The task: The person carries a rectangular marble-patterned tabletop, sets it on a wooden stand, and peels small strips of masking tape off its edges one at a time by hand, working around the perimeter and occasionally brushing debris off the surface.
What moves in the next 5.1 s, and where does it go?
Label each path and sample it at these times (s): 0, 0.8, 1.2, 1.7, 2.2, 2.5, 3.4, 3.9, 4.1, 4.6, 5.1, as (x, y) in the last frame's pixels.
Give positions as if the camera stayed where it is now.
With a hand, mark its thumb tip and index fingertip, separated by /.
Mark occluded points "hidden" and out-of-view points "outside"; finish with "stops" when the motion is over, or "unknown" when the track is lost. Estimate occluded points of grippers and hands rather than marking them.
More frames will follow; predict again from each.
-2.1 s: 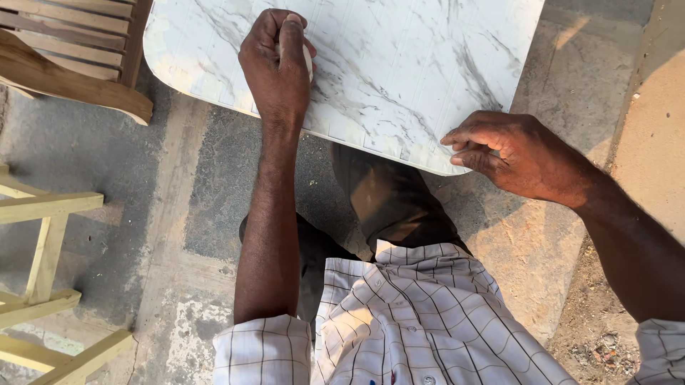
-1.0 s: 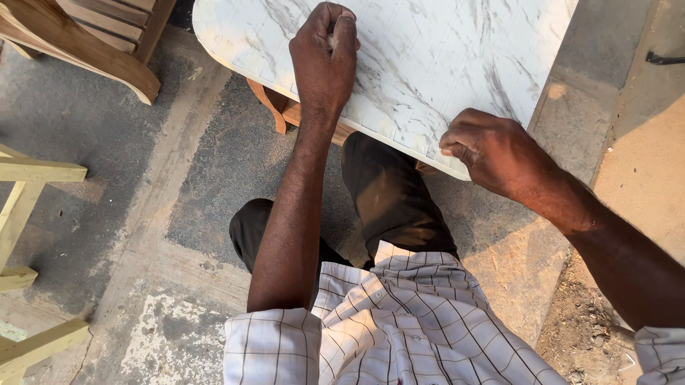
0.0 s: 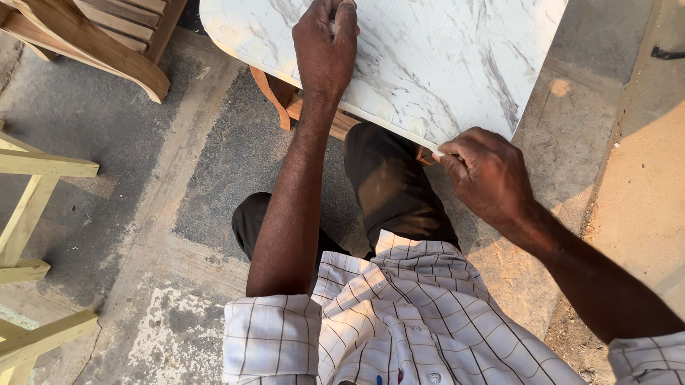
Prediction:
crumpled ball of masking tape: (333, 28) hidden hidden (402, 187) (387, 213) (403, 206) (415, 85) (420, 90) (421, 91) (419, 89) (408, 189)
masking tape strip: (438, 154) (433, 166) (436, 163) (417, 168) hidden hidden hidden hidden hidden hidden hidden
masking tape strip: hidden hidden hidden hidden hidden hidden (465, 154) (473, 155) (466, 156) (437, 162) hidden
left hand: (346, 0)/(355, 9) (420, 161)/(416, 178) (424, 162)/(421, 167) (412, 162)/(416, 166) (346, 180)/(386, 175) (358, 184)/(382, 168) (398, 42)/(427, 53) (408, 48)/(430, 57) (409, 51)/(430, 57) (409, 55)/(422, 43) (415, 200)/(408, 160)
right hand: (440, 160)/(444, 152) (434, 196)/(434, 179) (433, 171)/(427, 161) (418, 167)/(419, 156) (397, 219)/(382, 195) (408, 208)/(397, 183) (470, 148)/(466, 142) (474, 154)/(472, 144) (477, 161)/(469, 153) (436, 181)/(436, 164) (430, 204)/(429, 201)

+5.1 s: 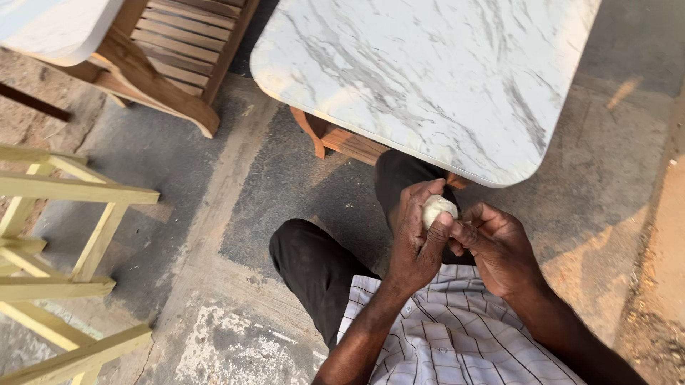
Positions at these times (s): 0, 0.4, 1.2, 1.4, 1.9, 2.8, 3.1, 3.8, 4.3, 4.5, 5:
crumpled ball of masking tape: (438, 212) (435, 212) (451, 221) (427, 179) (464, 118) hidden hidden (474, 151) (486, 198) (462, 166) hidden
left hand: (444, 222)/(436, 183) (405, 189)/(410, 162) (475, 219)/(470, 186) (441, 166)/(453, 152) (457, 89)/(462, 77) (481, 72)/(480, 58) (491, 66)/(478, 43) (492, 142)/(492, 118) (479, 165)/(487, 179) (458, 131)/(466, 152) (459, 73)/(460, 89)
right hand: (461, 226)/(460, 223) (442, 230)/(451, 179) (467, 199)/(470, 180) (532, 167)/(528, 150) (507, 175)/(506, 165) (510, 150)/(506, 137) (516, 152)/(514, 135) (500, 205)/(488, 181) (483, 233)/(484, 214) (518, 198)/(529, 173) (525, 174)/(532, 176)

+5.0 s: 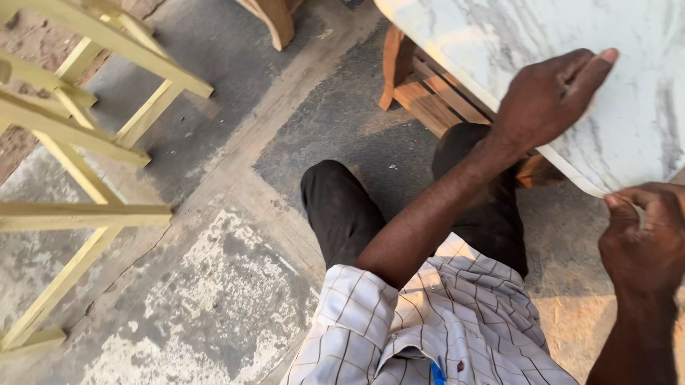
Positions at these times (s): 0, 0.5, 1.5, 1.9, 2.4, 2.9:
crumpled ball of masking tape: hidden hidden (551, 171) (581, 194) (576, 157) (571, 120)
masking tape strip: (612, 192) (594, 192) (611, 206) (597, 184) hidden hidden
left hand: (609, 65)/(592, 86) (615, 66)/(607, 75) (588, 130)/(600, 124) (578, 146)/(589, 172) (620, 203)/(644, 174) (607, 69)/(612, 86)
right hand: (613, 206)/(619, 211) (584, 208)/(593, 210) (604, 200)/(609, 191) (567, 223)/(598, 197) (588, 225)/(627, 211) (609, 216)/(616, 186)

